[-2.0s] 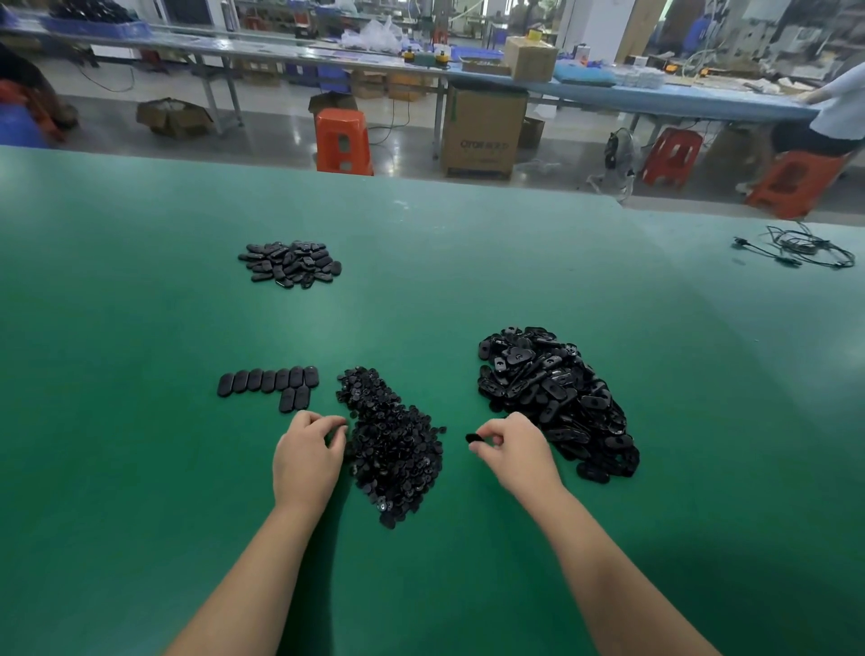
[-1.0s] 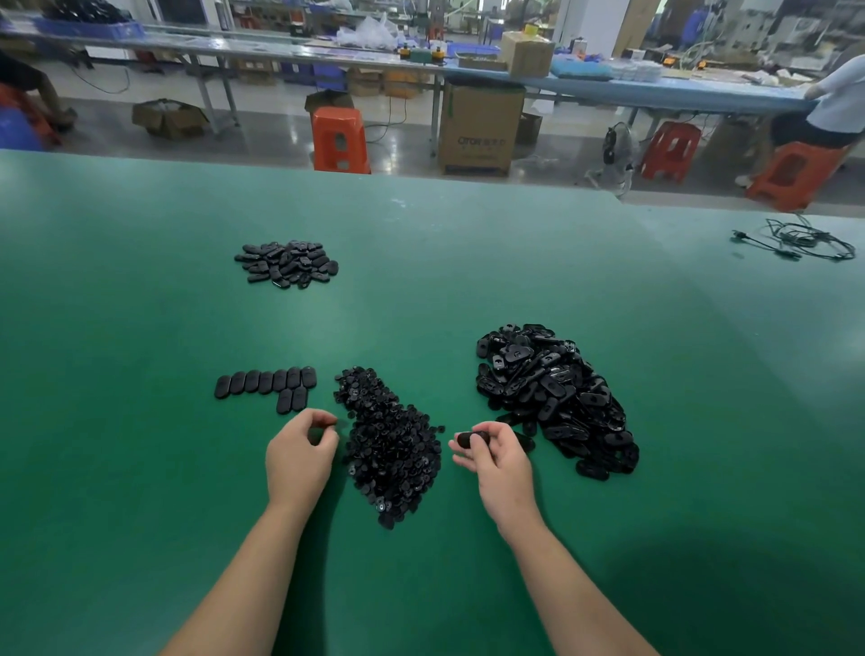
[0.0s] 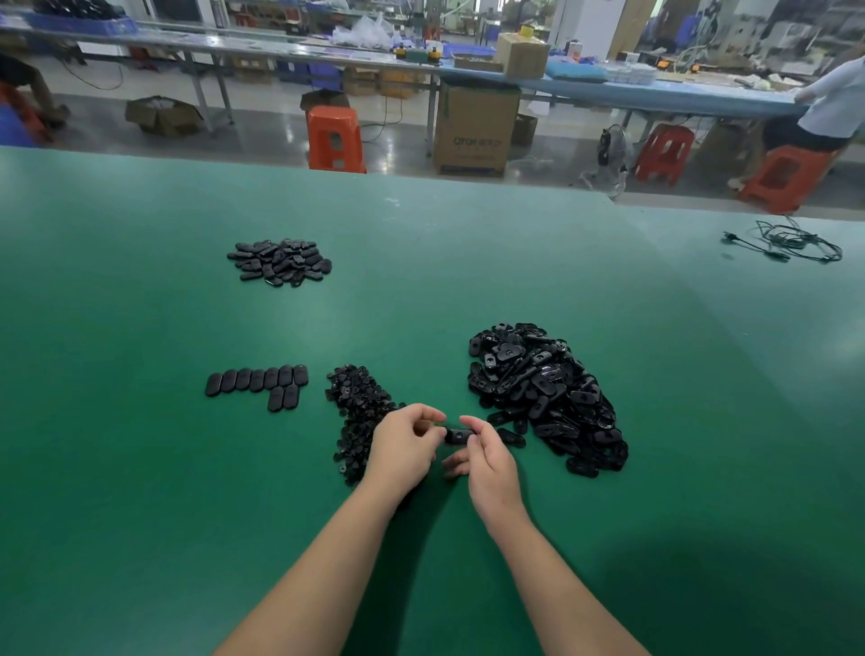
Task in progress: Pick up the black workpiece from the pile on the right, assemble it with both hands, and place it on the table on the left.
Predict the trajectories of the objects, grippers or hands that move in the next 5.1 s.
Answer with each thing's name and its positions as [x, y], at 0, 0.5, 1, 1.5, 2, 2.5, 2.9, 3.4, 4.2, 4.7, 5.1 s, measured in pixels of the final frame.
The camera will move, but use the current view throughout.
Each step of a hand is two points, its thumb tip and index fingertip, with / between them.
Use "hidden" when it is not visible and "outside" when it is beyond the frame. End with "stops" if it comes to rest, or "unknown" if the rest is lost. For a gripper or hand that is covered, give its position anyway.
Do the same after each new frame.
left hand: [440, 429]/[445, 424] [451, 432]/[457, 432] [452, 430]/[453, 433] [457, 429]/[452, 428] [456, 428]/[456, 430] [451, 429]/[455, 428] [452, 430]/[455, 431] [458, 436]/[456, 434] [458, 442]/[457, 446] [462, 437]/[465, 438] [460, 438]/[466, 426]

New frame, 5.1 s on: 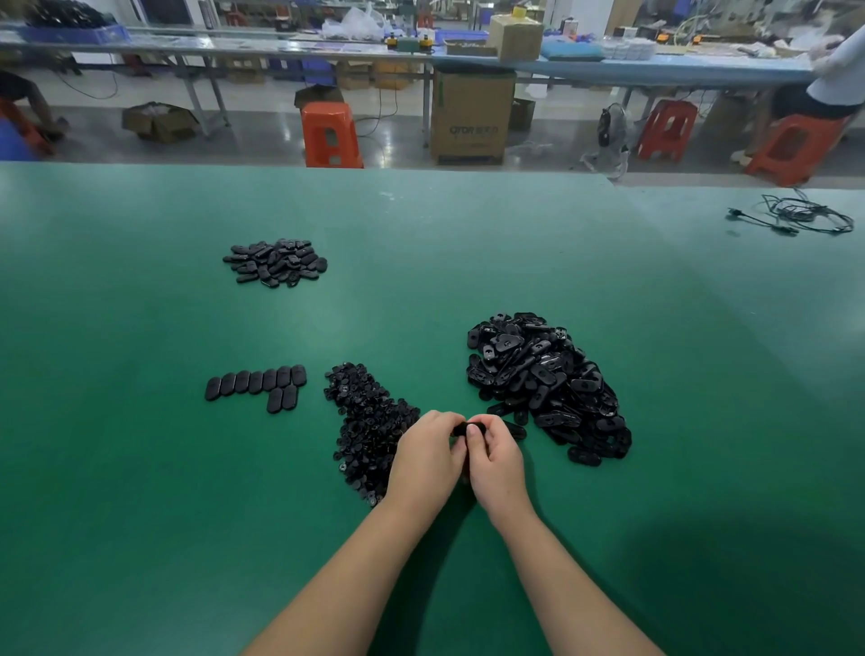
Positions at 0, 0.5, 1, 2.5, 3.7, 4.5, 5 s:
black oval plastic workpiece: [468, 429] [461, 436] [456, 431] [258, 400] stops
black oval plastic workpiece: [516, 431] [516, 431] [516, 431] [516, 431] [516, 431] [509, 428] [499, 438]
left hand: [459, 432]/[465, 419] [415, 433]/[417, 429] [453, 432]/[456, 427] [265, 418]/[254, 406] [326, 423]/[340, 409] [328, 423]/[328, 417] [328, 422]/[328, 418]
right hand: [470, 429]/[464, 428] [471, 429]/[458, 429] [472, 430]/[456, 431] [461, 432]/[452, 427] [458, 433]/[450, 431] [518, 427]/[517, 419] [508, 427]/[510, 423]

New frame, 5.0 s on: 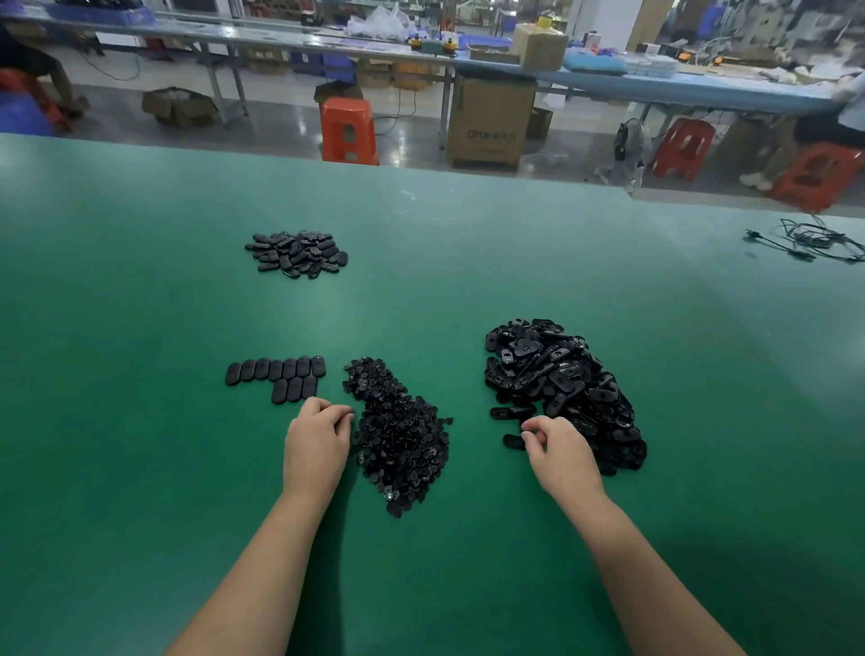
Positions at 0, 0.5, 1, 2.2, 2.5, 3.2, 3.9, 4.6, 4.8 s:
black oval plastic workpiece: [516, 442] [516, 440] [484, 425] [473, 427] [475, 422] [483, 430] stops
left hand: [346, 415]/[346, 410] [346, 415]/[348, 414] [340, 411]/[342, 411] [451, 415]/[460, 419] [456, 411]/[466, 411] [459, 421]/[467, 416] [468, 423]/[471, 424] [477, 422]/[465, 411] [477, 428]/[468, 429]
right hand: [525, 431]/[526, 428] [512, 439]/[512, 438] [485, 431]/[487, 411] [488, 430]/[485, 429] [474, 431]/[478, 430] [477, 435]/[479, 436] [484, 437]/[471, 422] [491, 436]/[473, 423] [492, 434]/[472, 425]

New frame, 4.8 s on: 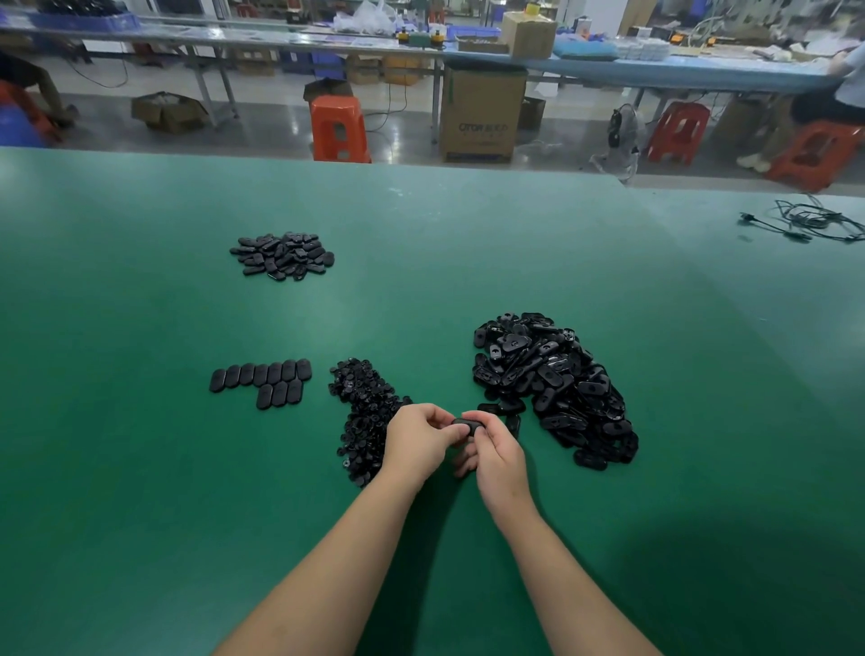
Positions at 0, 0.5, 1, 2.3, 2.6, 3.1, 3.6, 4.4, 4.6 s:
black oval plastic workpiece: [468, 425] [469, 427] [469, 423] [471, 428] [473, 428] [482, 424] [466, 421] [243, 399] [248, 394]
left hand: [464, 426]/[455, 428] [464, 427]/[453, 431] [468, 424]/[456, 426] [464, 426]/[463, 436] [463, 429]/[464, 437] [464, 423]/[473, 434] [462, 423]/[457, 412] [244, 398]/[235, 404] [257, 415]/[250, 405]
right hand: [479, 431]/[458, 423] [480, 431]/[457, 426] [480, 428]/[457, 421] [479, 430]/[462, 428] [480, 429]/[462, 428] [480, 426]/[471, 423] [480, 420]/[475, 412] [470, 427]/[462, 422] [470, 426]/[460, 422]

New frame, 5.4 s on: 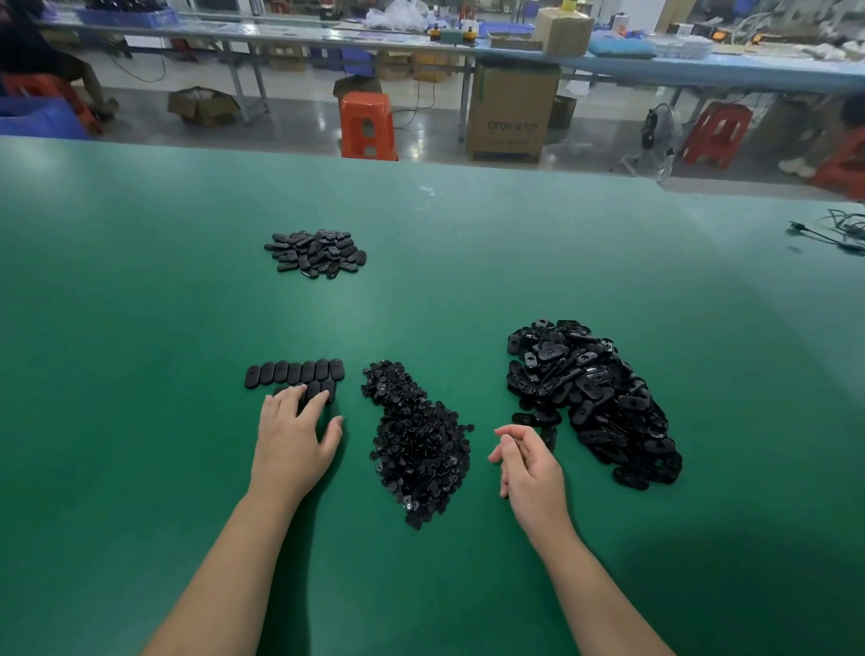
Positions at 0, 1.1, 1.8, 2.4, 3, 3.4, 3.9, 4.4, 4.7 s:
black oval plastic workpiece: [549, 438] [549, 438] [546, 441] [515, 452] [529, 443] stops
left hand: [333, 421]/[317, 399] [354, 409]/[355, 400] [361, 424]/[366, 410] [369, 408]/[357, 384] [392, 399]/[378, 371] [419, 378]/[401, 355] [412, 396]/[406, 377] [382, 353]/[385, 347] [389, 354]/[389, 357]
right hand: [505, 440]/[494, 438] [499, 440]/[490, 443] [552, 448]/[551, 428] [514, 450]/[519, 429] [530, 449]/[533, 455] stops

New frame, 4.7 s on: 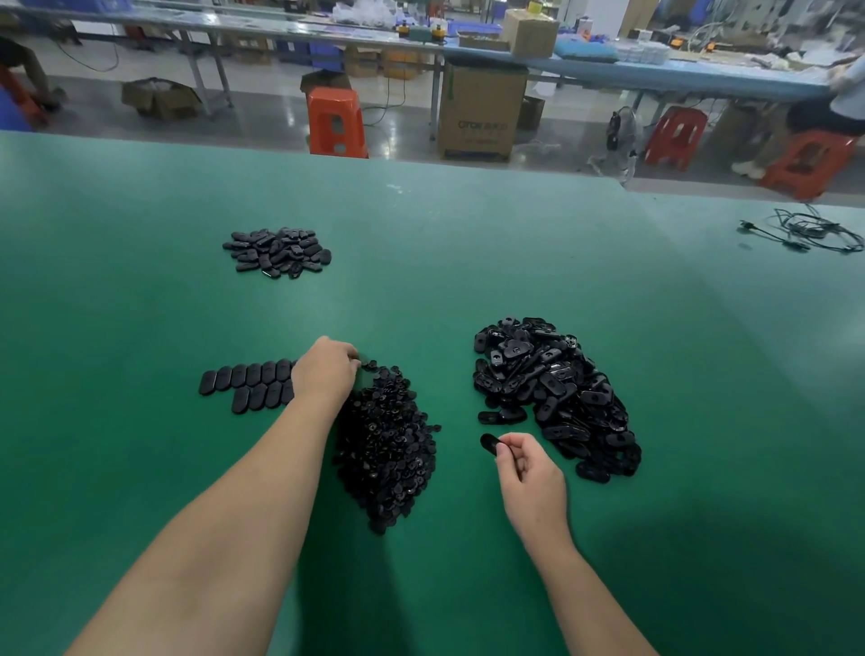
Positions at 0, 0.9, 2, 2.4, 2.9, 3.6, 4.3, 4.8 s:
left hand: [353, 356]/[354, 358] [458, 428]/[463, 425] [491, 439]/[496, 440] [475, 439]/[486, 430] [485, 443]/[491, 446] [486, 438]/[492, 441] [492, 446]/[484, 442] [493, 448]/[490, 452]

